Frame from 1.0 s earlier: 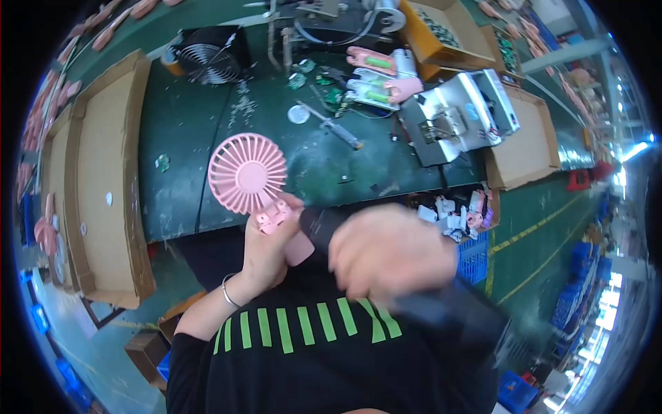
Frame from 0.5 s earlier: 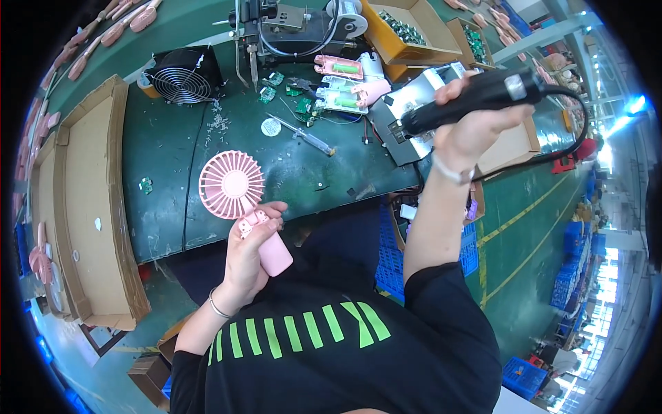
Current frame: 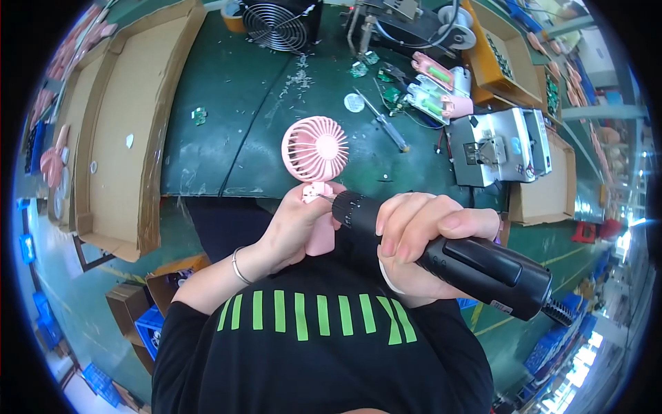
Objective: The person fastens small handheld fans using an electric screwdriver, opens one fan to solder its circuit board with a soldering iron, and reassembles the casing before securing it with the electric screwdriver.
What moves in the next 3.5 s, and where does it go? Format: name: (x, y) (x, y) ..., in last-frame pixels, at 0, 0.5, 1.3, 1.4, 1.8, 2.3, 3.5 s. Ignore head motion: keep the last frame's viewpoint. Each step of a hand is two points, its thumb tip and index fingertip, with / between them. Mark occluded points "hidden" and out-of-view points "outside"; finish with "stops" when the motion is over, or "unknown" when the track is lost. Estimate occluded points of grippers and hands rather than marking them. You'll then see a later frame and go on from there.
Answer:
pink handheld fan: (318, 180) (319, 187) (311, 173) (306, 171) (308, 172) (316, 174) (308, 174)
black electric screwdriver: (443, 252) (425, 247) (585, 232) (574, 191) (520, 168) (420, 227) (401, 226)
left hand: (333, 199)/(342, 191) (339, 208)/(346, 201) (333, 189)/(336, 186) (328, 185)/(332, 182) (330, 185)/(335, 182) (332, 190)/(338, 187) (324, 188)/(331, 186)
right hand: (473, 285)/(458, 230) (403, 254)/(433, 229) (594, 300)/(604, 212) (602, 255)/(582, 168) (577, 212)/(528, 138) (491, 292)/(428, 192) (468, 277)/(414, 204)

